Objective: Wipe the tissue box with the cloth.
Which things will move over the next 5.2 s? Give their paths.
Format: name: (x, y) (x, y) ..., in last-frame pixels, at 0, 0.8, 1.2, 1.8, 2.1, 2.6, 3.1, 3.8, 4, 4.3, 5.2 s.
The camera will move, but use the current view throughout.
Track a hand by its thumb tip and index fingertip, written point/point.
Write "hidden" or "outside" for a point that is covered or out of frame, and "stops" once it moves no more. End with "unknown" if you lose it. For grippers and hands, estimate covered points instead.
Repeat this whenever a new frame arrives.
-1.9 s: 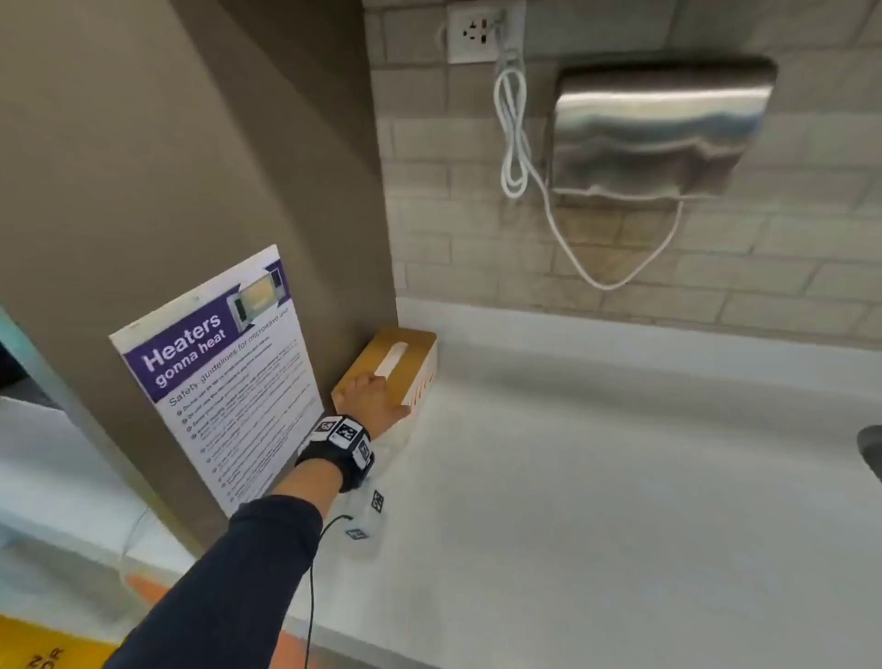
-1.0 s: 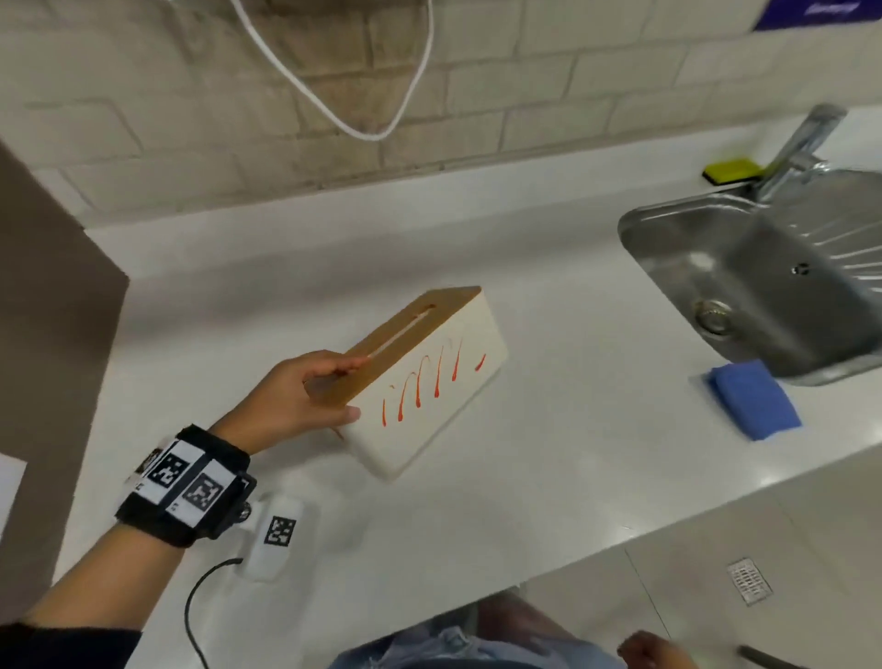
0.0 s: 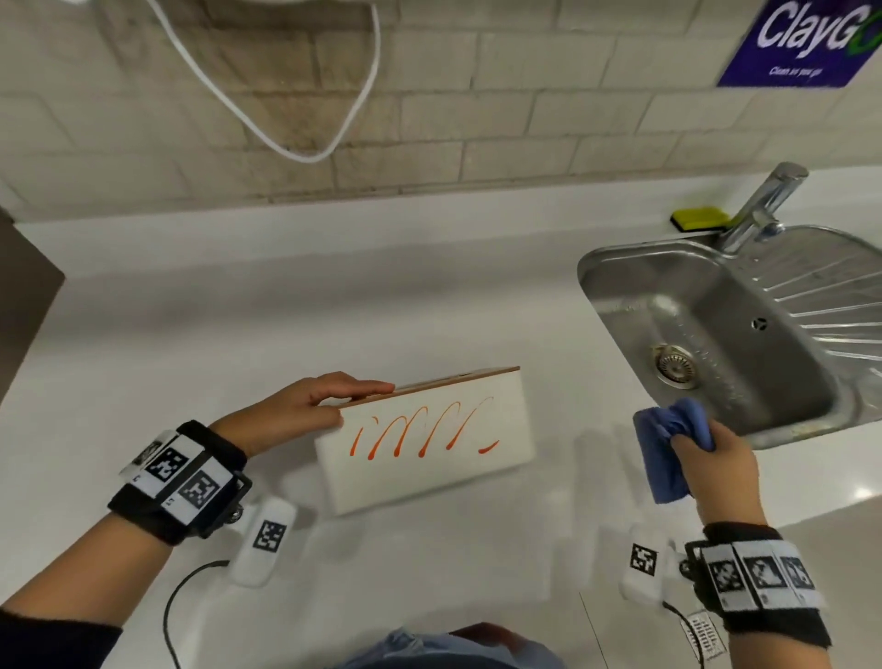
white tissue box with wooden lid: (425, 437) (414, 443) (420, 447) (414, 445) (421, 435) (415, 440) (407, 449) (422, 445) (413, 441) (400, 433) (313, 426)
blue cloth: (670, 446) (472, 427) (471, 485) (428, 410) (372, 452) (430, 534) (488, 393) (354, 528) (408, 502) (501, 429) (481, 406)
left hand: (346, 417)/(392, 387) (366, 392)/(389, 408) (359, 389)/(399, 409) (350, 380)/(394, 413) (337, 374)/(385, 406) (346, 382)/(396, 408) (351, 384)/(388, 416) (367, 401)/(395, 417) (375, 419)/(387, 419) (361, 418)/(374, 422) (247, 457)/(270, 407)
right hand: (681, 435)/(676, 434) (464, 443)/(449, 410) (483, 487)/(459, 472) (419, 432)/(435, 382) (365, 462)/(359, 420) (428, 520)/(404, 516) (502, 397)/(503, 366) (370, 519)/(333, 539) (423, 498)/(397, 517) (505, 431)/(491, 440) (507, 411)/(496, 383)

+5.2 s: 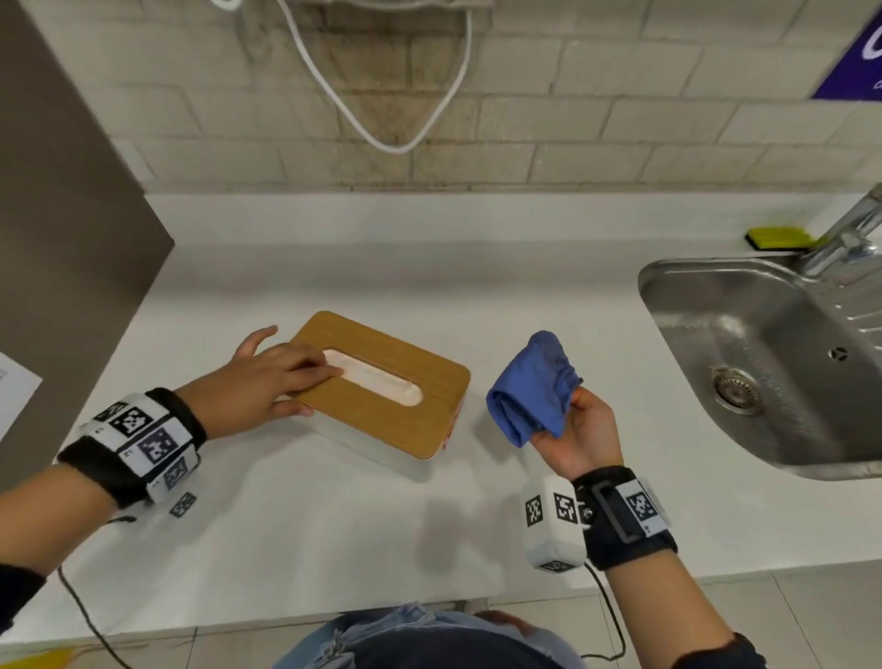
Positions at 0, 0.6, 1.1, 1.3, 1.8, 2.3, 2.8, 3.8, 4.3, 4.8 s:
white tissue box with wooden lid: (375, 388) (375, 379) (371, 352) (364, 341) (345, 336) (365, 337) (366, 342) (356, 356) (374, 385) (372, 392)
blue cloth: (532, 388) (536, 394) (419, 321) (399, 302) (341, 312) (417, 379) (378, 325) (488, 384) (420, 346) (360, 376)
left hand: (318, 405)/(340, 366) (430, 419)/(409, 376) (330, 308)/(354, 310) (325, 299)/(354, 303) (313, 280)/(354, 290) (321, 291)/(351, 299) (329, 296)/(356, 302) (339, 427)/(347, 375) (320, 395)/(336, 372) (291, 369)/(336, 377)
right hand: (558, 390)/(548, 368) (566, 352)/(551, 362) (393, 346)/(437, 271) (398, 321)/(397, 286) (358, 310)/(337, 292) (420, 352)/(405, 366) (395, 319)/(368, 319) (508, 344)/(495, 345) (437, 349)/(426, 349) (356, 407)/(355, 360)

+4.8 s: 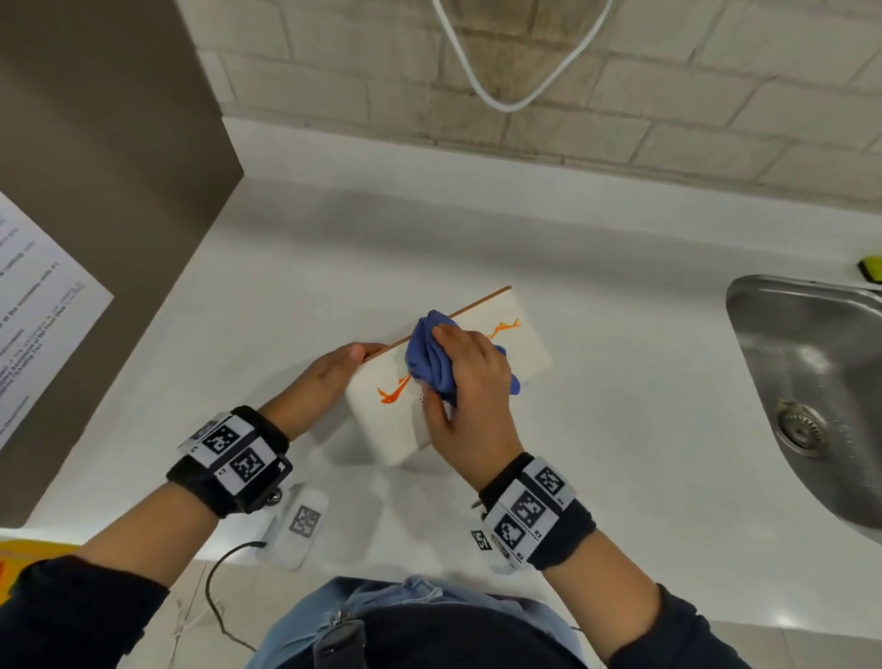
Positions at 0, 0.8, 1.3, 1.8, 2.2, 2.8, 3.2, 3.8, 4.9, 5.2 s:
white tissue box with wooden lid: (446, 375) (447, 387) (457, 394) (461, 386) (458, 369) (464, 377) (459, 385) (465, 381) (423, 358) (426, 353)
blue cloth: (434, 355) (482, 425) (452, 362) (467, 362) (466, 393) (421, 392) (521, 335) (445, 402) (587, 390) (472, 332)
left hand: (371, 337)/(407, 350) (376, 346)/(415, 354) (378, 353)/(414, 354) (392, 358)/(421, 350) (403, 352)/(417, 342) (405, 358)/(421, 347) (409, 362)/(430, 347) (406, 363)/(427, 346) (512, 441)/(474, 379) (406, 341)/(425, 317)
right hand: (425, 385)/(432, 337) (499, 400)/(479, 391) (445, 383)/(462, 333) (477, 378)/(477, 340) (486, 402)/(466, 373) (439, 408)/(417, 383) (535, 348)/(516, 331) (461, 418)/(436, 400) (598, 383)/(595, 364) (497, 347)/(482, 314)

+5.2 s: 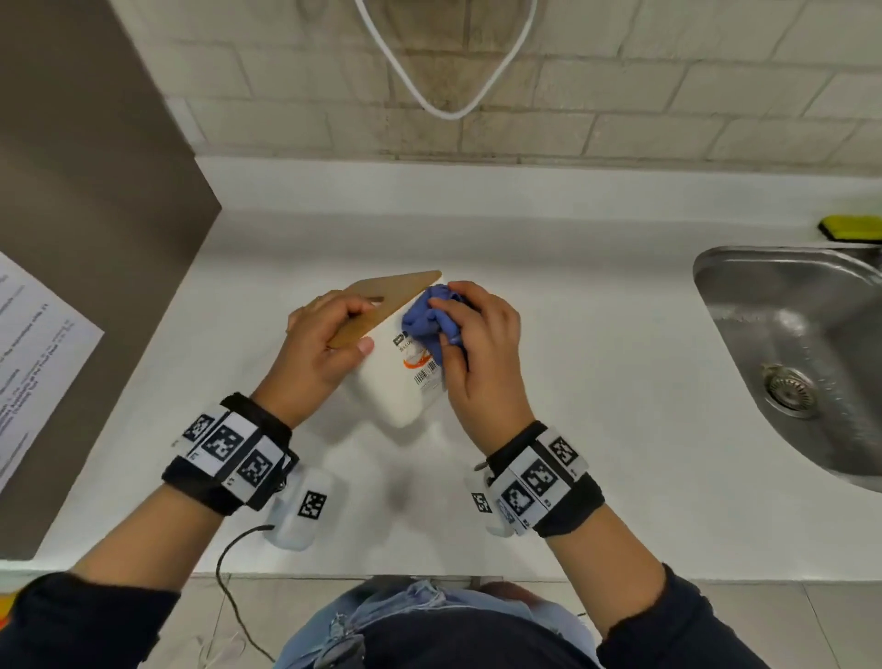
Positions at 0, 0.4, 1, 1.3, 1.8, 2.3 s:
white tissue box with wooden lid: (390, 345) (354, 329) (356, 308) (345, 305) (351, 354) (330, 342)
blue cloth: (430, 320) (328, 349) (329, 379) (463, 337) (486, 347) (441, 369)
left hand: (369, 335)/(385, 311) (313, 296)/(338, 292) (308, 268)/(334, 275) (288, 268)/(323, 275) (309, 433)/(343, 384) (344, 411)/(288, 332)
right hand: (455, 331)/(438, 302) (348, 356)/(318, 334) (346, 389)/(312, 389) (474, 331)/(454, 345) (511, 332)/(479, 328) (454, 372)/(436, 358)

